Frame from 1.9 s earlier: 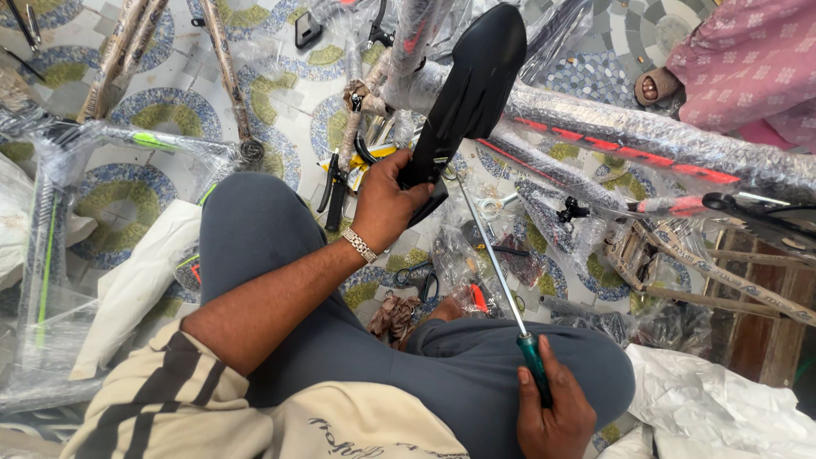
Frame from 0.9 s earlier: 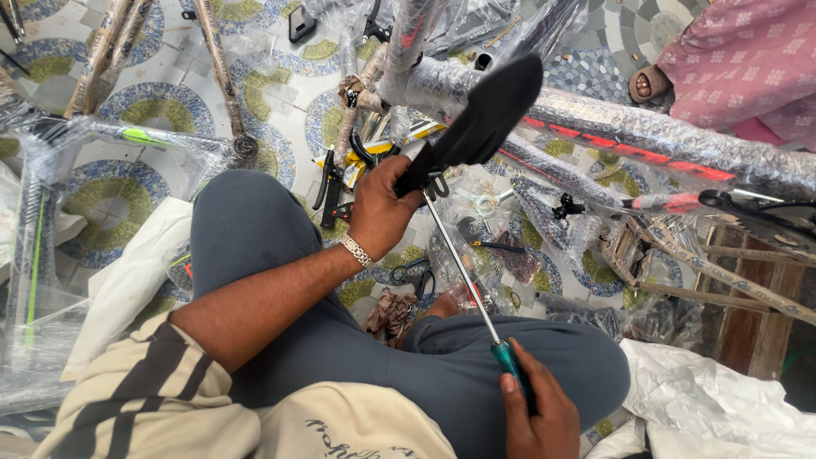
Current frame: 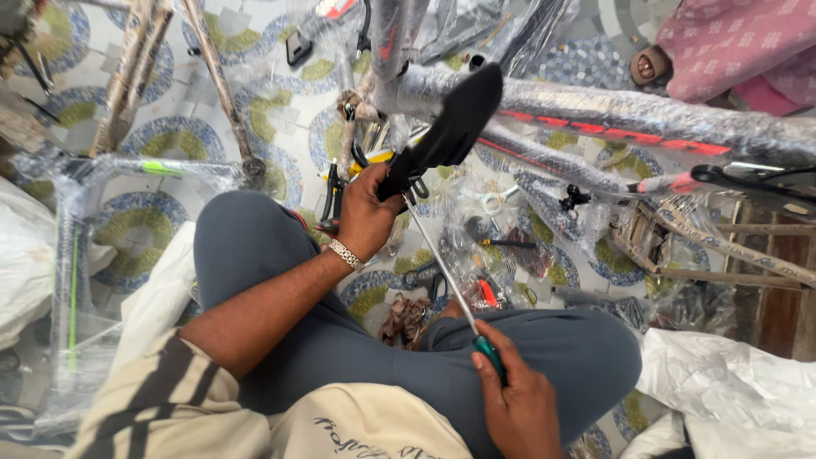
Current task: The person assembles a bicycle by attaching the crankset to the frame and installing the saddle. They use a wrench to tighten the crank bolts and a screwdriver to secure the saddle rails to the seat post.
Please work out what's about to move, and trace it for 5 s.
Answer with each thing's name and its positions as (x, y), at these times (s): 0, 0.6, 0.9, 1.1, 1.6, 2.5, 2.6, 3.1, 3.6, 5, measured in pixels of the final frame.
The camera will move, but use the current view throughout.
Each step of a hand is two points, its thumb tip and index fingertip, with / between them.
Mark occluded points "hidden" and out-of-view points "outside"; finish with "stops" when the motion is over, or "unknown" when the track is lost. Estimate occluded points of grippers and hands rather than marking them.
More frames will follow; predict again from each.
black mudguard with red reflector: (427, 147) (393, 110) (329, 154) (338, 189) (391, 185) (458, 242) (458, 237) (469, 231) (468, 234) (436, 234)
green-handled screwdriver: (464, 309) (658, 377) (557, 335) (518, 319) (515, 352) (515, 352) (515, 352) (515, 352) (515, 352) hidden
small plastic packet of dark parts: hidden hidden hidden (618, 352) (618, 352) (628, 361) (633, 380) (600, 409) (589, 400) (589, 400)
clear plastic bag: hidden hidden hidden hidden (642, 338) (642, 338) (642, 338) (642, 338) (622, 331) (620, 247)
left hand: (403, 197)/(392, 186) (396, 168)/(388, 158) (349, 175)/(340, 159) (351, 179)/(348, 162) (402, 219)/(386, 213) (467, 254)/(475, 224) (466, 248)/(472, 219) (469, 245)/(485, 213) (456, 237)/(478, 214) (552, 227)/(571, 219)
right hand: (481, 356)/(488, 323) (632, 376)/(649, 366) (508, 354)/(512, 349) (475, 359)/(482, 355) (566, 332)/(587, 327) (600, 354)/(611, 350) (614, 380)/(624, 380) (580, 394)/(590, 393) (548, 320)/(564, 322) (610, 275)/(612, 265)

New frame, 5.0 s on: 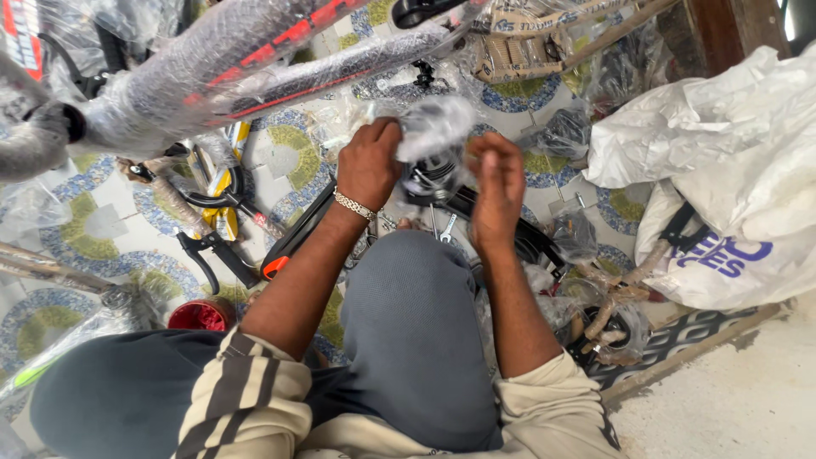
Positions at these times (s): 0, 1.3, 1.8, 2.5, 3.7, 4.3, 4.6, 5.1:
clear plastic bag: (433, 140) (424, 179) (409, 201) (353, 171) (238, 237) (230, 233) (254, 259) (264, 233)
large coil of black brake cable: (433, 176) (421, 198) (422, 213) (384, 187) (317, 259) (305, 251) (319, 237) (329, 206)
left hand: (396, 138)/(405, 115) (392, 118)/(393, 125) (395, 167)/(404, 151) (356, 116)/(366, 128) (287, 208)/(292, 212) (257, 190)/(262, 163) (293, 196)/(293, 177) (296, 189)/(295, 186)
right hand: (484, 142)/(484, 125) (412, 210)/(438, 185) (428, 225)/(443, 194) (408, 197)/(381, 159) (346, 258)/(340, 237) (333, 249)/(320, 246) (344, 237)/(328, 236) (358, 204)/(343, 200)

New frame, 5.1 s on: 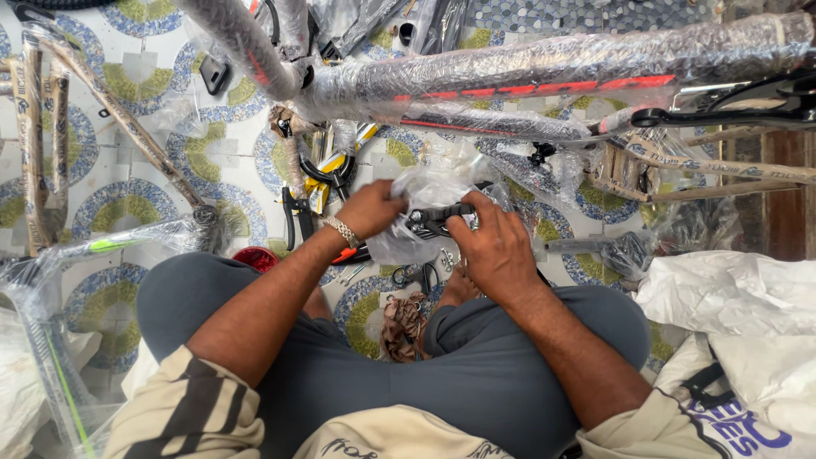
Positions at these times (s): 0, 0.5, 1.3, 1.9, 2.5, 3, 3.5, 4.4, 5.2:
clear plastic bag: (414, 219) (420, 212) (426, 243) (419, 233) (427, 214) (446, 231) (346, 191) (416, 264) (416, 264)
large coil of black brake cable: (436, 223) (425, 235) (429, 244) (450, 209) (463, 180) (459, 180) (478, 163) (441, 167) (460, 185)
black brake caliper: (440, 214) (431, 225) (433, 233) (450, 186) (480, 152) (478, 153) (485, 169) (424, 180) (370, 149)
left hand: (414, 198)/(408, 196) (398, 211)/(411, 182) (421, 18)/(437, 19) (417, 196)/(424, 177) (429, 218)/(399, 177) (422, 266)/(422, 249) (346, 234)/(347, 231) (407, 164)/(421, 163) (384, 141)/(377, 142)
right hand: (466, 232)/(459, 224) (459, 240)/(460, 231) (451, 251)/(453, 231) (465, 221)/(480, 205) (485, 190)/(506, 190) (486, 188)/(505, 188) (510, 180)/(509, 174) (462, 204)/(463, 187) (483, 190)/(488, 192)

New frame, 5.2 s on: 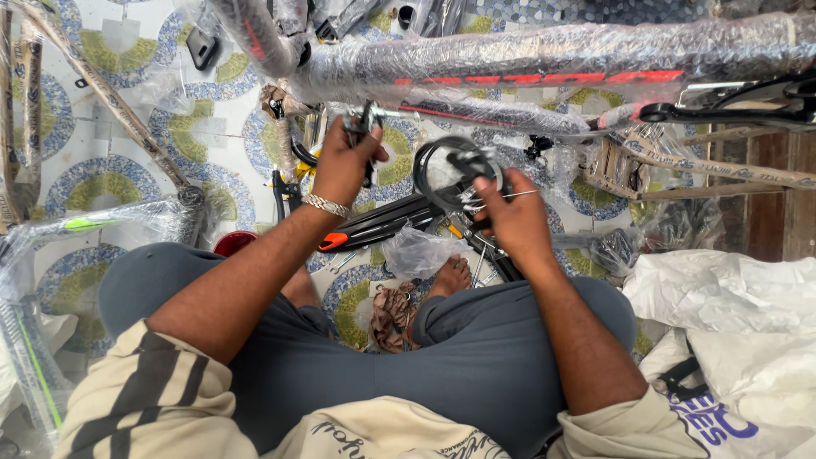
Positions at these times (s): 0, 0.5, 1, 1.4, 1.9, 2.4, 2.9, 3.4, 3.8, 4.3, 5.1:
large coil of black brake cable: (456, 175) (469, 215) (463, 230) (454, 236) (452, 233) (449, 233) (449, 232) (460, 217) (448, 234) (490, 215) hidden
black brake caliper: (366, 134) (384, 129) (396, 136) (400, 134) (408, 140) (418, 143) (420, 145) (420, 148) (409, 140) (391, 147) (435, 207)
left hand: (381, 126)/(373, 127) (362, 107)/(380, 124) (371, 113)/(393, 131) (374, 117)/(399, 133) (382, 123)/(404, 141) (390, 128)/(411, 131) (388, 126)/(415, 133) (393, 135)/(415, 129) (386, 127)/(405, 145) (374, 127)/(389, 149) (422, 197)/(426, 182)
right hand: (479, 181)/(484, 183) (460, 243)/(481, 221) (453, 254)/(470, 228) (444, 259)/(454, 231) (453, 257)/(455, 235) (456, 259)/(454, 237) (459, 260)/(455, 238) (467, 235)/(458, 219) (464, 249)/(451, 233) (495, 215)/(499, 206) (448, 188)/(439, 179)

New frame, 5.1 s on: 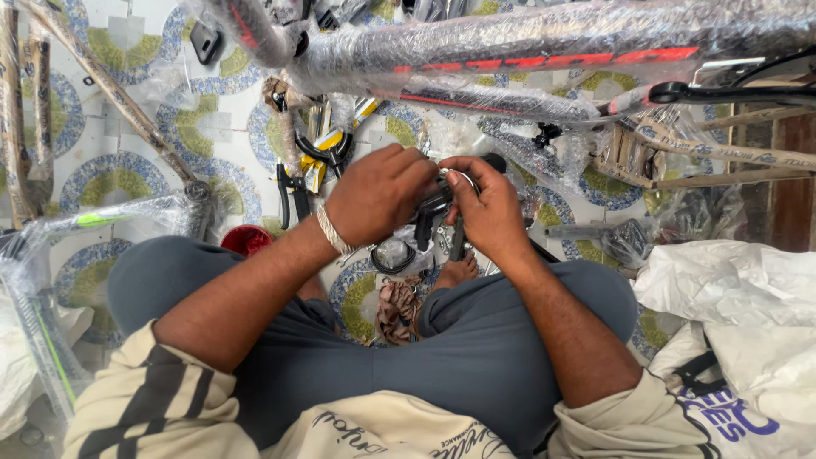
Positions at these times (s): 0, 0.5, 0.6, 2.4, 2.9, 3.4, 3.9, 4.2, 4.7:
black brake caliper: (437, 198) (451, 188) (453, 187) hidden hidden hidden (309, 196) (327, 211) (335, 192)
left hand: (424, 188)/(427, 172) (448, 169)/(435, 159) (452, 167)/(437, 158) unknown
right hand: (451, 178)/(442, 169) (476, 158)/(466, 151) (478, 157)/(466, 149) (347, 205)/(347, 192) (318, 256)/(325, 236) (372, 266)/(379, 245) (451, 257)/(452, 245) (364, 262)/(371, 265) (338, 253)/(338, 255)

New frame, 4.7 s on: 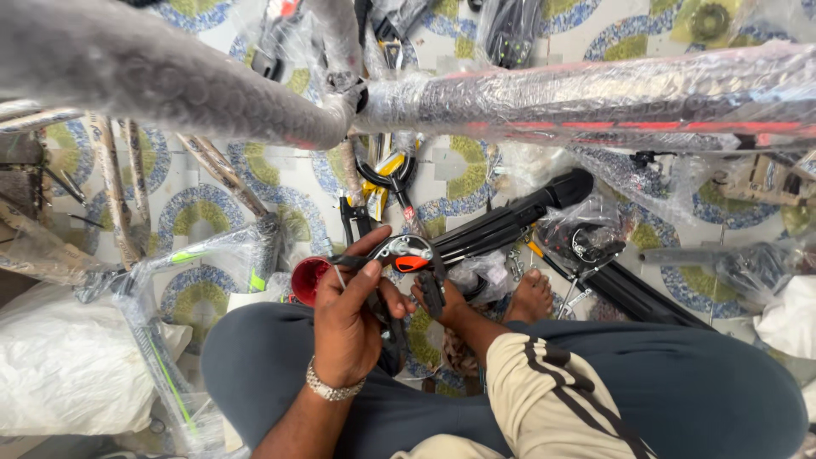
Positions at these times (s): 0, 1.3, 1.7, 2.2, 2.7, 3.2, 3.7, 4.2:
black brake caliper: (398, 261) (414, 279) (418, 281) (412, 276) (431, 274) stops
small silver wrench: (427, 296) (471, 303) (470, 305) (487, 282) (502, 262) (506, 261) (513, 264) (519, 265)
left hand: (374, 265)/(387, 233) (400, 289)/(416, 244) (407, 290)/(420, 246) (430, 284)/(431, 250) (441, 299)/(431, 255) (445, 295)/(432, 254) (442, 293)/(430, 251) (440, 296)/(426, 255)
right hand: (401, 282)/(401, 282) (482, 320)/(460, 293) (484, 323)/(459, 304) (517, 324)/(480, 300) (495, 277)/(479, 287) (494, 271)/(482, 273) (501, 263)/(485, 275) (504, 266)/(491, 275)

